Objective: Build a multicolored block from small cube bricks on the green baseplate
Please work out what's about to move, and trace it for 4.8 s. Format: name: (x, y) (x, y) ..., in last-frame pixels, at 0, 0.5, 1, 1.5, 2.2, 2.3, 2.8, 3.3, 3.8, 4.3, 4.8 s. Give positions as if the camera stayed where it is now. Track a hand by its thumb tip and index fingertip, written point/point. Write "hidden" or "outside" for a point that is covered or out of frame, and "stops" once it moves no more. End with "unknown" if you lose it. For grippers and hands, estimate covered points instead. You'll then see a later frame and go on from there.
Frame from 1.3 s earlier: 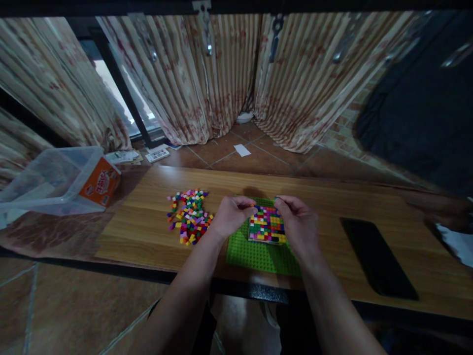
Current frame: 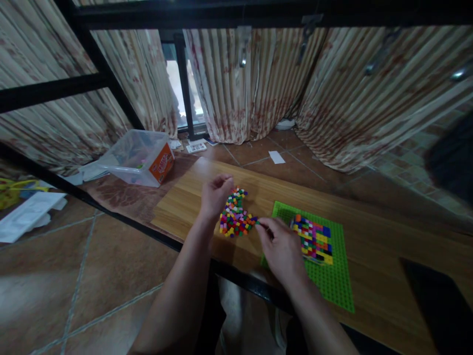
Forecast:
yellow cube brick: hidden hidden hidden hidden (280, 218) (285, 220) (308, 217) (301, 217) stops
left hand: (235, 179)/(235, 179) (220, 183)/(221, 183) (221, 211)/(220, 213) (237, 205)/(235, 207) (283, 222)/(279, 216) (288, 223)/(283, 218) (292, 213)/(292, 212) (294, 224)/(301, 215) (293, 224)/(305, 217) (286, 218)/(293, 210) (220, 177)/(219, 174)
right hand: (261, 225)/(255, 225) (253, 222)/(249, 213) (248, 222)/(243, 217) (259, 218)/(251, 214) (279, 224)/(276, 219) (284, 225)/(281, 221) (312, 220)/(308, 215) (303, 219)/(299, 215) (301, 219)/(298, 215) (303, 219)/(302, 214) (236, 229)/(231, 228)

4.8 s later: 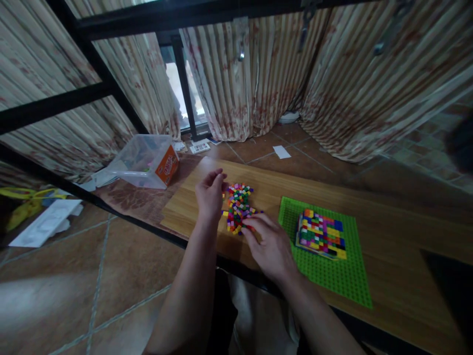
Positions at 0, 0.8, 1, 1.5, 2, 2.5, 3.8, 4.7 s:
yellow cube brick: hidden hidden (240, 197) (326, 208) (315, 212) (315, 212) hidden hidden
left hand: (225, 175)/(224, 172) (215, 177)/(212, 174) (222, 178)/(219, 174) (294, 214)/(300, 206) (298, 222)/(306, 209) (299, 223)/(307, 209) (249, 199)/(258, 196) (293, 210)/(296, 209)
right hand: (245, 226)/(239, 225) (228, 210)/(223, 209) (242, 200)/(236, 198) (321, 209)/(320, 204) (312, 217)/(309, 209) (319, 217)/(313, 212) (322, 215)/(318, 213) (308, 210)/(300, 205)

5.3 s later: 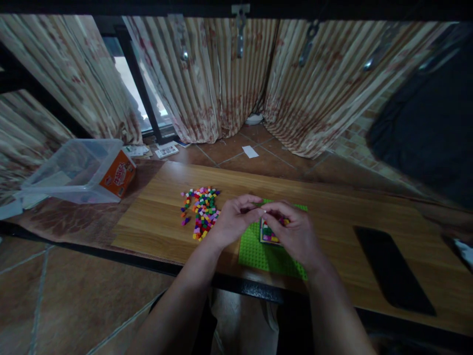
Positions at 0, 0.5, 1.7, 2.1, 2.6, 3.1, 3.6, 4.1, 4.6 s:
white cube brick: (265, 211) (285, 205) (276, 209) hidden hidden hidden hidden hidden hidden
white cube brick: hidden hidden hidden hidden hidden hidden (260, 207) (272, 213) (281, 210)
left hand: (267, 212)/(264, 205) (260, 211)/(261, 209) (256, 217)/(260, 217) (214, 194)/(216, 188) (215, 199)/(222, 197) (219, 203)/(227, 200) (262, 206)/(262, 194) (274, 213)/(270, 192) (260, 207)/(259, 202)
right hand: (263, 214)/(258, 214) (286, 206)/(281, 203) (275, 210)/(273, 208) (276, 210)/(273, 209) (277, 210)/(273, 208) (278, 210)/(273, 208) (274, 209)/(267, 203) (269, 216)/(265, 214) (285, 211)/(281, 212)

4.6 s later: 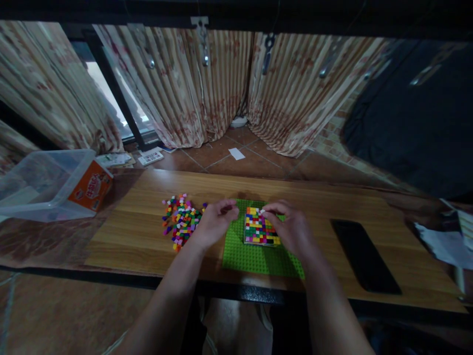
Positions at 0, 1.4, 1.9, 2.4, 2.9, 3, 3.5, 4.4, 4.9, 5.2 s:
left hand: (241, 210)/(241, 205) (252, 219)/(252, 214) (253, 221)/(250, 212) (251, 219)/(248, 211) (262, 234)/(254, 211) (265, 237)/(255, 213) (264, 241)/(247, 212) (169, 211)/(177, 206) (189, 205)/(191, 202) (191, 205)/(193, 202)
right hand: (264, 212)/(261, 214) (261, 209)/(255, 204) (259, 209)/(253, 203) (259, 206)/(253, 203) (266, 201)/(258, 204) (264, 201)/(256, 206) (265, 198)/(263, 198) (196, 215)/(194, 218) (248, 210)/(246, 206) (266, 208)/(259, 204)

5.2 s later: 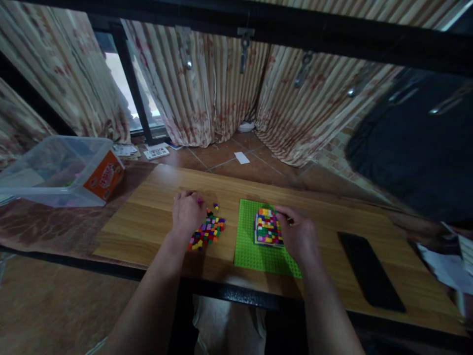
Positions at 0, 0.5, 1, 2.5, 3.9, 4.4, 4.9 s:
left hand: (202, 203)/(203, 201) (204, 205)/(204, 202) (202, 204)/(203, 201) (233, 209)/(238, 208) (254, 215)/(257, 214) (253, 217)/(258, 217) (253, 219)/(260, 220)
right hand: (280, 214)/(272, 209) (278, 213)/(266, 206) (274, 209)/(268, 205) (286, 204)/(284, 201) (275, 215)/(273, 215) (271, 213)/(273, 209) (269, 215)/(269, 212)

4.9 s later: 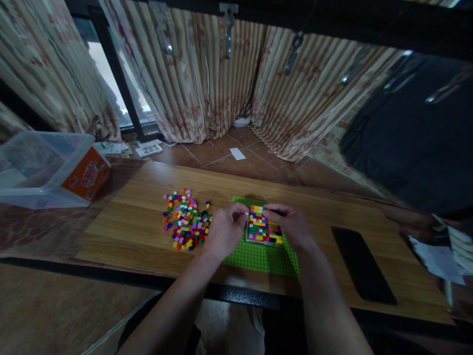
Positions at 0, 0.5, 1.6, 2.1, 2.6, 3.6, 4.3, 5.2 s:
left hand: (245, 216)/(252, 217) (250, 214)/(255, 214) (249, 214)/(253, 206) (248, 213)/(253, 207) (232, 211)/(236, 203) (253, 208)/(252, 203) (254, 207)/(253, 206) (247, 215)/(249, 207)
right hand: (261, 212)/(262, 208) (261, 211)/(262, 208) (253, 209)/(254, 208) (251, 209)/(254, 210) (252, 211)/(255, 209) (262, 206)/(255, 200) (258, 209)/(252, 208) (257, 212)/(256, 213)

